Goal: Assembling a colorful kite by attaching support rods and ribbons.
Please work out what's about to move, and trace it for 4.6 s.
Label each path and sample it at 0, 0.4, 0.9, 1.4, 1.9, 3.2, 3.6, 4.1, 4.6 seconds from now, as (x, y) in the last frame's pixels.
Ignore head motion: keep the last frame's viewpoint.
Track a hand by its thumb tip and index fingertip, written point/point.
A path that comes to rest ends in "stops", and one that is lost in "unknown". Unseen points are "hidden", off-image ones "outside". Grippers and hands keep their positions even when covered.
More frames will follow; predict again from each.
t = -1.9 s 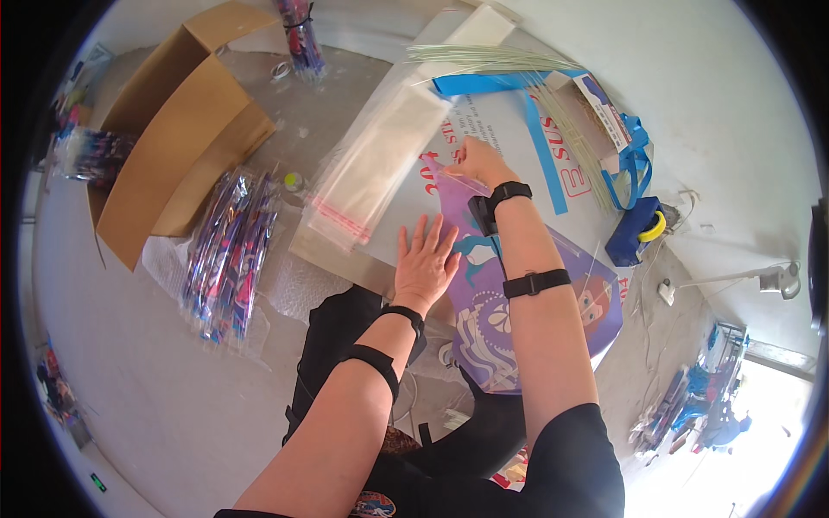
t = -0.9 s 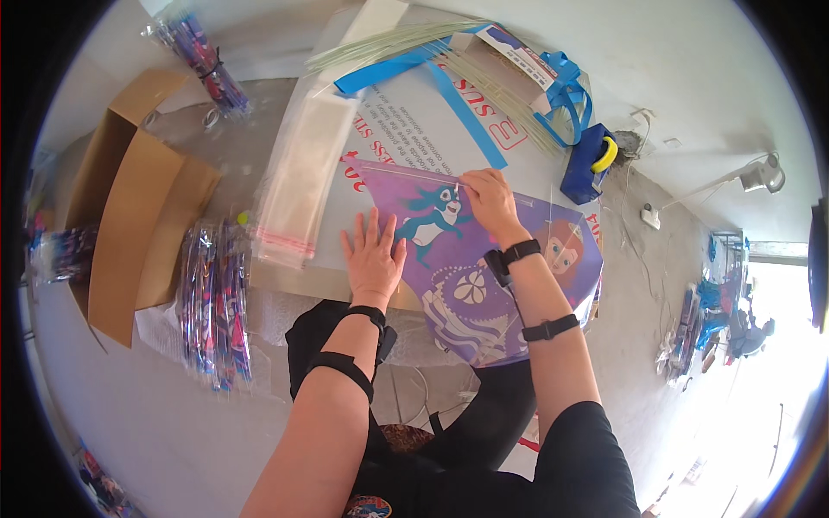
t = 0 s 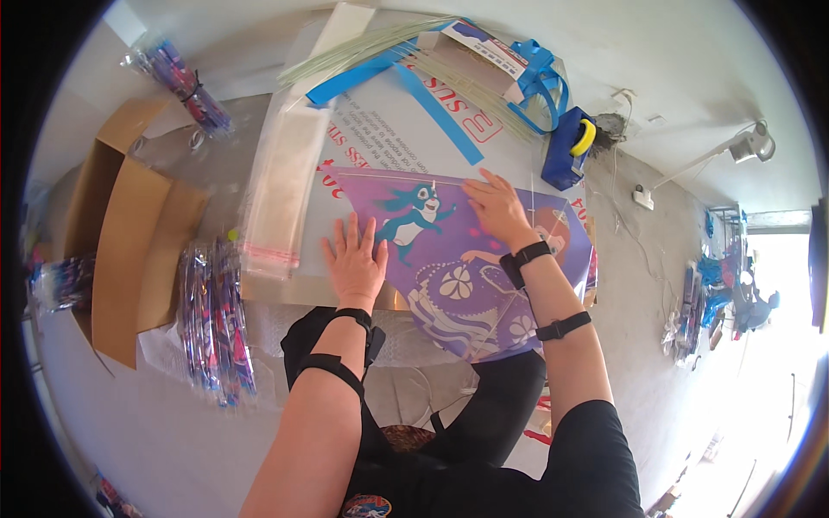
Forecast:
right hand: (477, 203)/(469, 189) (390, 195)/(379, 182) (470, 167)/(473, 156) (576, 169)/(576, 171) (579, 163)/(576, 163) (446, 182)/(444, 181) (440, 186)/(451, 177) (439, 186)/(455, 178) (435, 191)/(451, 182)

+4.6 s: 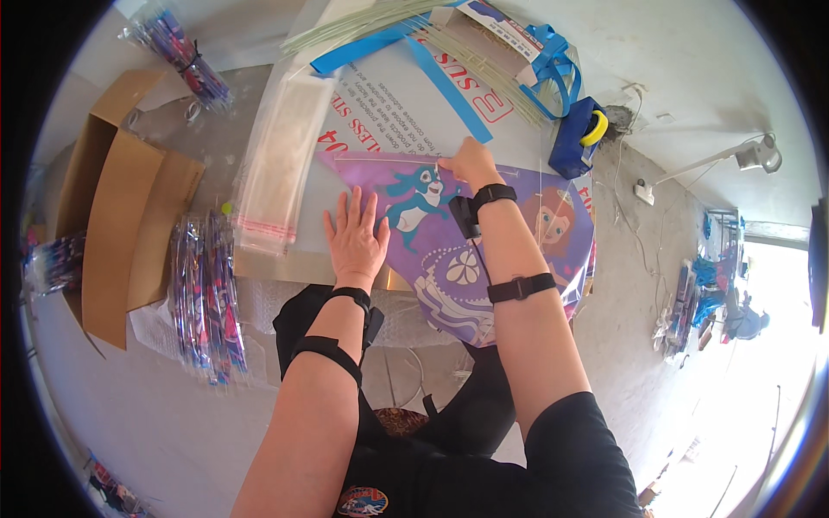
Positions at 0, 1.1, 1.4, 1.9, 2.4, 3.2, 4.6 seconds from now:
right hand: (441, 169)/(457, 161) (593, 162)/(596, 165) (583, 151)/(579, 156) (573, 165)/(572, 168) (457, 158)/(455, 159) (431, 164)/(444, 156) (427, 170)/(451, 162)

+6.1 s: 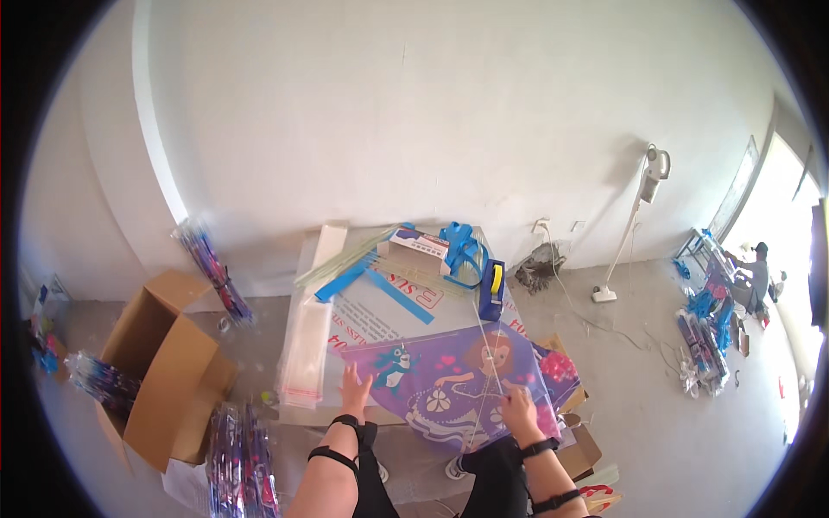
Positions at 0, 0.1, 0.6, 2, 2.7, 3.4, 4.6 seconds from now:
purple princess kite: (456, 382) (455, 386) (459, 415) (432, 423) (441, 386) (465, 379) (488, 407)
thin support rod: (495, 363) (516, 380) (553, 422) (467, 366) (459, 339) hidden hidden
left hand: (371, 379)/(356, 365) (358, 378)/(345, 366) (328, 468)/(337, 461) (331, 472)/(347, 466) (317, 475)/(337, 466) (329, 466)/(351, 458) (397, 452)/(415, 450)
right hand: (503, 397)/(508, 397) (524, 425)/(530, 426) (549, 478)/(555, 479) (504, 435)/(505, 432) (473, 350)/(474, 347) (430, 413)/(436, 381) (509, 397)/(496, 376)

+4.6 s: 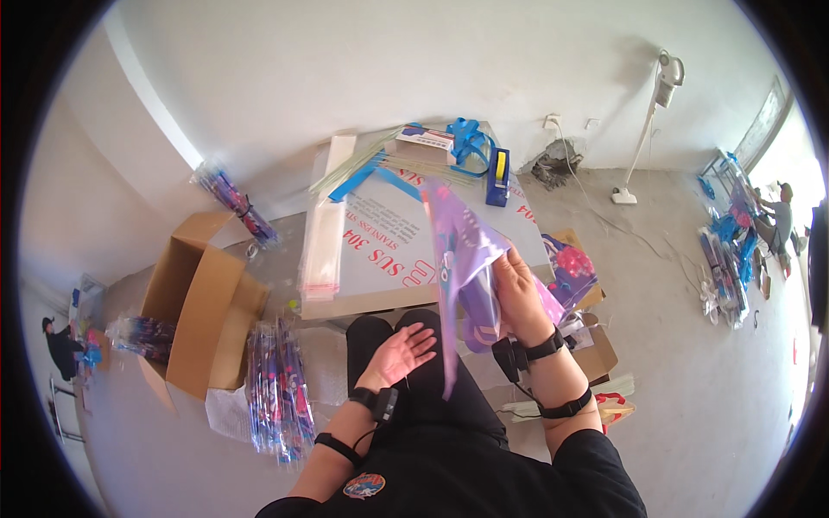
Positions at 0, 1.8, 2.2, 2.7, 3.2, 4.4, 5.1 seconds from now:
purple princess kite: (473, 265) (425, 276) (421, 269) (408, 257) (408, 258) hidden hidden
left hand: (403, 328)/(421, 327) (321, 284)/(317, 283) (321, 282)/(313, 279) (303, 270)/(284, 267) (386, 293)/(380, 271) unknown
right hand: (491, 254)/(480, 235) (515, 264)/(510, 260) (528, 271)/(526, 270) (515, 259)/(519, 262) (486, 272)/(490, 255) (493, 193)/(511, 188) (500, 181)/(516, 176)

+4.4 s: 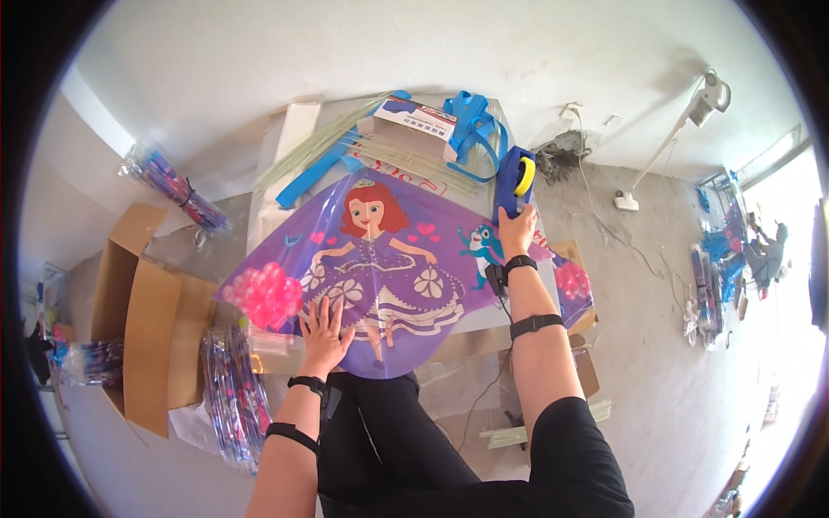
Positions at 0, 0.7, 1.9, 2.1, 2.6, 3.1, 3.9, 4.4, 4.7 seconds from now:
right hand: (501, 211)/(525, 206) (510, 192)/(532, 188) (481, 285)/(493, 258) (481, 296)/(497, 269) (488, 305)/(505, 285) stops

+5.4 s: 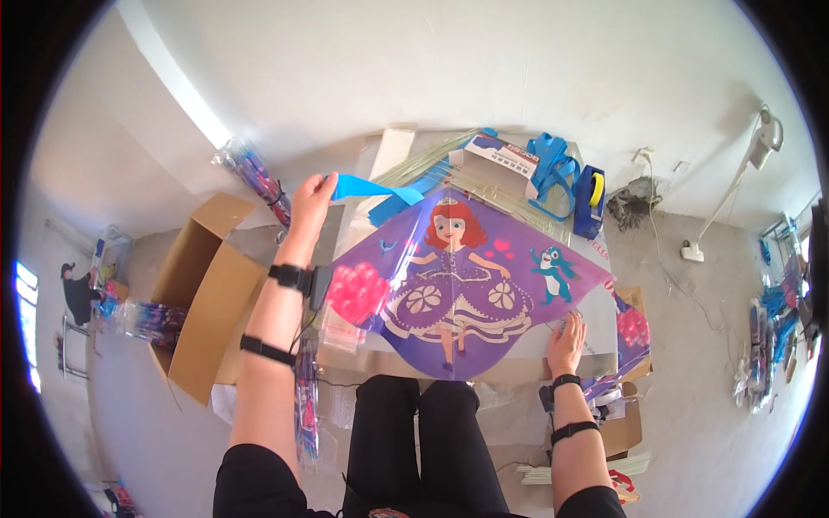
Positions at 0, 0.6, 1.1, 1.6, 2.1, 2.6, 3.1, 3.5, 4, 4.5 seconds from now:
blue ribbon strip: (376, 190) (339, 426) (356, 490) (392, 464) (436, 467) (438, 458) (420, 454) (417, 457) (419, 460) (410, 432)
blue ribbon strip: hidden hidden hidden hidden hidden hidden hidden (408, 448) (403, 451) (206, 398)
left hand: (333, 174)/(332, 191) (398, 483)/(384, 474) (243, 445)/(247, 443) (280, 437)/(274, 430) (434, 480)/(428, 468) (423, 476)/(417, 470) (418, 472)/(428, 465) (411, 474)/(426, 469) (406, 465)/(420, 462) (185, 396)/(194, 383)
right hand: (559, 329)/(571, 315) (412, 473)/(411, 437) (462, 517)/(461, 505) (511, 468)/(516, 460) (464, 474)/(461, 465) (454, 454)/(475, 432) (434, 461)/(439, 456) (430, 455)/(442, 463) (438, 460)/(439, 464) (484, 434)/(483, 433)

